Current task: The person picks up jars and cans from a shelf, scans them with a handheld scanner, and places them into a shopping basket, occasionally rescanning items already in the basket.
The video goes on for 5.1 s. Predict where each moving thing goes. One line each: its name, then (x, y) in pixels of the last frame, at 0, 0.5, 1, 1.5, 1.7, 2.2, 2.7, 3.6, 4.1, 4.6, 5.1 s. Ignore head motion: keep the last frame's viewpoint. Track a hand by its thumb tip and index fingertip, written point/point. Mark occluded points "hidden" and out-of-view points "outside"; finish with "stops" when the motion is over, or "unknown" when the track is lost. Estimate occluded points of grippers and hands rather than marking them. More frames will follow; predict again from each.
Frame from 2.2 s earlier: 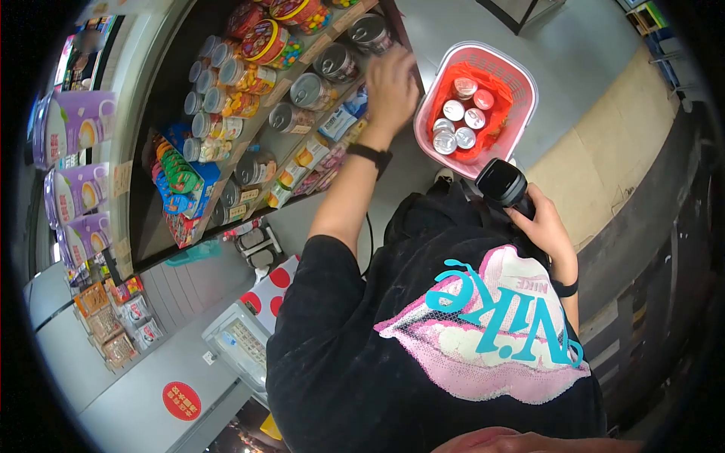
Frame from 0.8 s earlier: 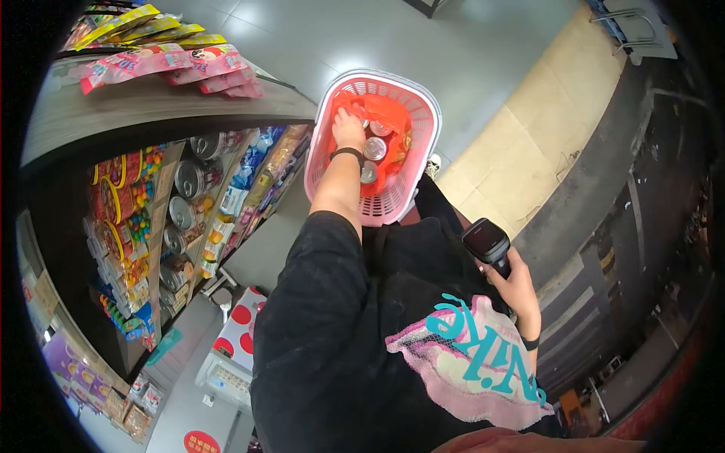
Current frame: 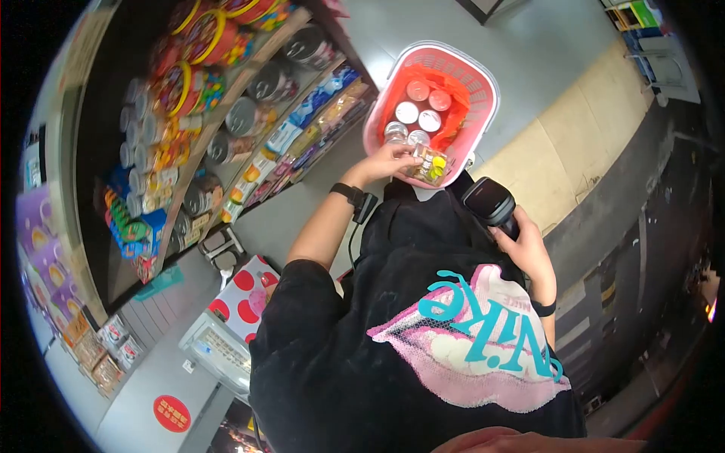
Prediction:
black handheld barcode scanner: (492, 205) (451, 211) (435, 218) (439, 220) (437, 223) (440, 223) (450, 218) (488, 217) (491, 236) (493, 230) (474, 214)
clear snack jar with yellow label: (428, 164) (392, 188) (317, 175) (275, 155) (260, 152) (252, 112) (253, 113) (241, 120) stops
clear snack jar with pale yellow label: (418, 91) (418, 91) (418, 91) (418, 91) (418, 91) (418, 91) (418, 91) (418, 91) (416, 111) (412, 137) (408, 169)
left hand: (420, 159)/(413, 149) (385, 186)/(383, 168) (301, 172)/(310, 160) (282, 147)/(259, 131) (294, 140)/(246, 123) (279, 106)/(238, 98) (280, 110)/(255, 94) (414, 139)/(413, 130) (400, 114)/(399, 105) (399, 127)/(390, 119) (401, 180)/(399, 149)
right hand: (493, 231)/(504, 221) (458, 239)/(470, 221) (443, 246)/(455, 227) (445, 249)/(457, 230) (445, 250)/(456, 231) (447, 251)/(458, 231) (458, 246)/(469, 227) (490, 240)/(500, 228) (489, 254)/(500, 247) (491, 250)/(502, 246) (477, 239)/(489, 228)

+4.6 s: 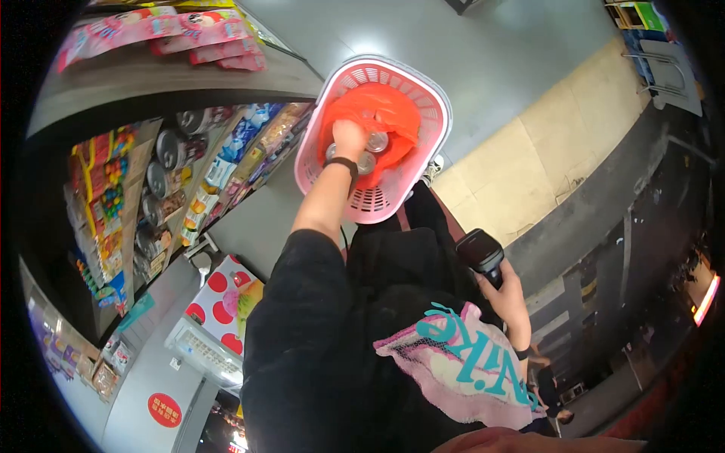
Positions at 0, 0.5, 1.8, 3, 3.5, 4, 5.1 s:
black handheld barcode scanner: (481, 254) (464, 247) (435, 279) (441, 266) (440, 264) (444, 262) (476, 252)
clear snack jar with pale yellow label: (390, 159) (386, 195) (251, 253) (182, 160) (184, 144) (181, 156) (180, 164)
left hand: (371, 124)/(361, 115) (378, 202)/(373, 162) (261, 254)/(220, 216) (214, 163)/(167, 120) (213, 138)/(173, 114) (206, 154)/(192, 114) (275, 148)/(269, 128)
right hand: (479, 277)/(491, 271) (466, 275)/(480, 261) (441, 308)/(455, 286) (450, 296)/(462, 272) (449, 294)/(461, 270) (451, 292)/(465, 269) (479, 284)/(489, 261)

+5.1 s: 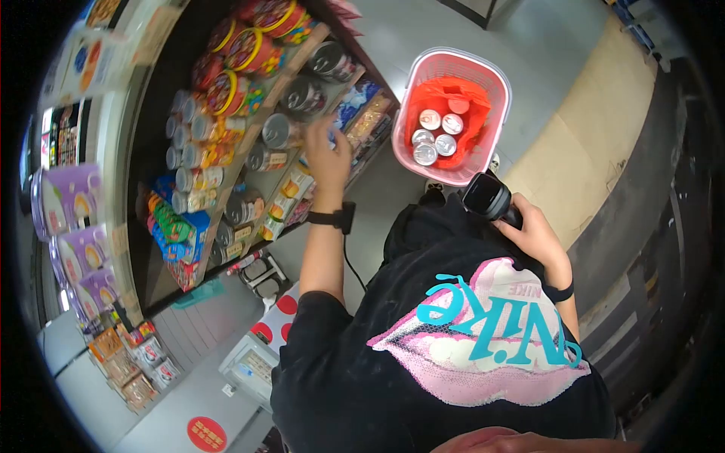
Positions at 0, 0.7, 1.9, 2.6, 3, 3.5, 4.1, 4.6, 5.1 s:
black handheld barcode scanner: (489, 198) (510, 217) (486, 194) (468, 215) (467, 207) (453, 204) (457, 203) (454, 207) (462, 211)
clear nut jar with orange label: (459, 104) hidden (425, 174) (416, 204) (393, 198) (251, 213) (255, 182) stops
left hand: (337, 129)/(333, 116) (434, 141)/(431, 136) (423, 192)/(415, 158) (400, 186)/(407, 189) (379, 184)/(376, 183) (268, 206)/(234, 195) (259, 173)/(240, 180) (260, 173)/(242, 188) (261, 172)/(238, 174)
right hand: (498, 226)/(504, 207) (512, 236)/(522, 224) (494, 219)/(502, 202) (481, 240)/(488, 220) (479, 234)/(488, 214) (468, 228)/(476, 208) (471, 228)/(478, 209) (467, 232)/(476, 212) (474, 235)/(483, 217)

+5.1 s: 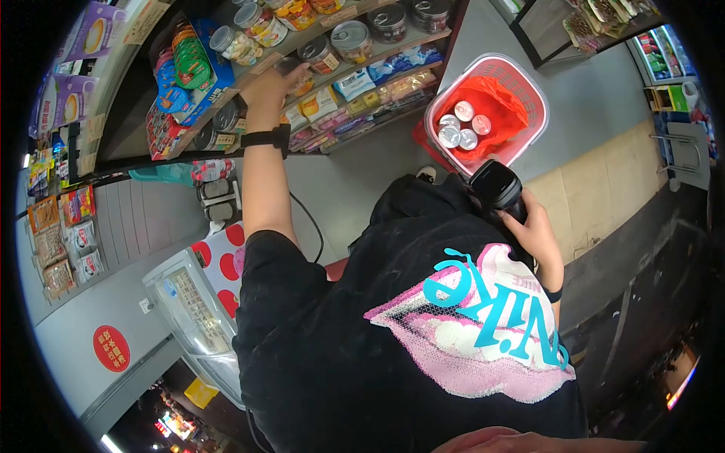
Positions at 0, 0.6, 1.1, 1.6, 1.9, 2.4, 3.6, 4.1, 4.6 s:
black handheld barcode scanner: (497, 188) (499, 191) (500, 192) (500, 193) (499, 191) (503, 188) (533, 217) (534, 216) (531, 190)
clear nut jar with orange label: (481, 125) (481, 125) (481, 125) (481, 125) (481, 125) (481, 125) (481, 125) (478, 133) (474, 141)
left hand: (309, 69)/(277, 64) (329, 64)/(294, 50) (334, 56)/(303, 45) (341, 57)/(312, 43) (343, 62)/(313, 39) (355, 64)/(324, 32) (456, 138)/(459, 127) (456, 139)/(455, 129) (471, 146)/(467, 127)
right hand: (501, 213)/(513, 201) (502, 217)/(514, 204) (504, 218)/(515, 204) (504, 220)/(514, 205) (505, 217)/(515, 204) (507, 214)/(518, 201) (532, 235)/(541, 231) (535, 230)/(541, 228) (530, 211)/(539, 208)

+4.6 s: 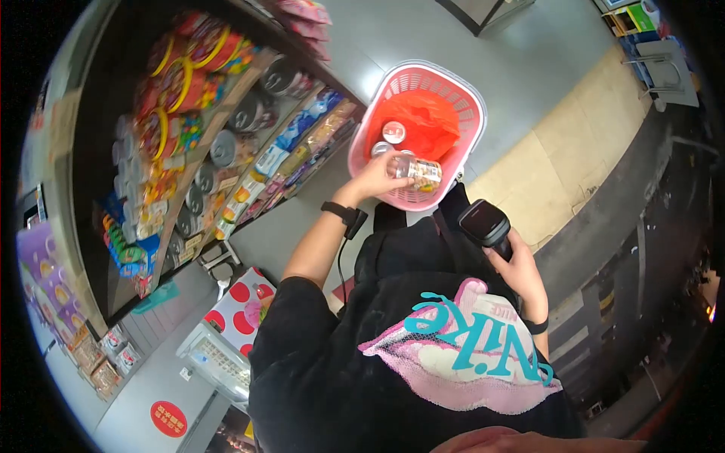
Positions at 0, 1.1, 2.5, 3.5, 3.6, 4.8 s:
black handheld barcode scanner: (486, 225) (424, 261) (424, 252) (418, 257) (418, 258) (433, 262)
clear nut jar with orange label: (416, 172) (370, 218) (319, 197) (221, 211) (219, 208) (205, 189)
left hand: (411, 184)/(405, 157) (354, 211)/(348, 220) (283, 198)/(307, 203) (224, 229)/(200, 222) (223, 226)/(197, 220) (216, 195)/(201, 189)
right hand: (486, 252)/(498, 243) (433, 290)/(442, 271) (435, 280)/(442, 259) (429, 283)/(438, 265) (430, 284)/(439, 266) (440, 287)/(452, 270)

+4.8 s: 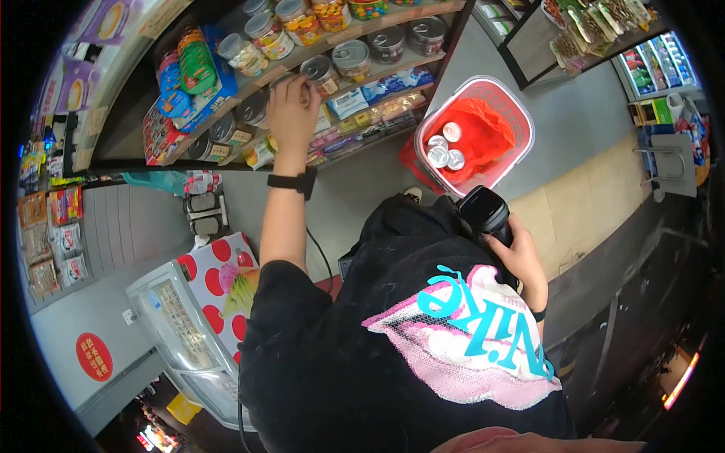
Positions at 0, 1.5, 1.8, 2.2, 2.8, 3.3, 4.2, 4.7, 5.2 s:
black handheld barcode scanner: (485, 213) (522, 209) (512, 206) (491, 204) (463, 202) (460, 201) (473, 209) stops
clear snack jar with green label: (437, 157) (447, 161) (450, 168) (436, 180) (388, 142) (377, 136) (385, 126) (390, 125) (375, 124)
left hand: (315, 88)/(304, 77) (447, 159)/(442, 144) (451, 148)/(452, 155) (435, 151)/(443, 165) (380, 129)/(381, 128) (366, 140)/(360, 119) (372, 123)/(368, 110) (376, 124)/(373, 110) (362, 120)/(359, 110)
right hand: (487, 237)/(498, 225) (523, 229)/(532, 224) (514, 227)/(524, 222) (494, 227)/(504, 218) (468, 225)/(480, 214) (465, 225)/(476, 214) (476, 234)/(489, 224) stops

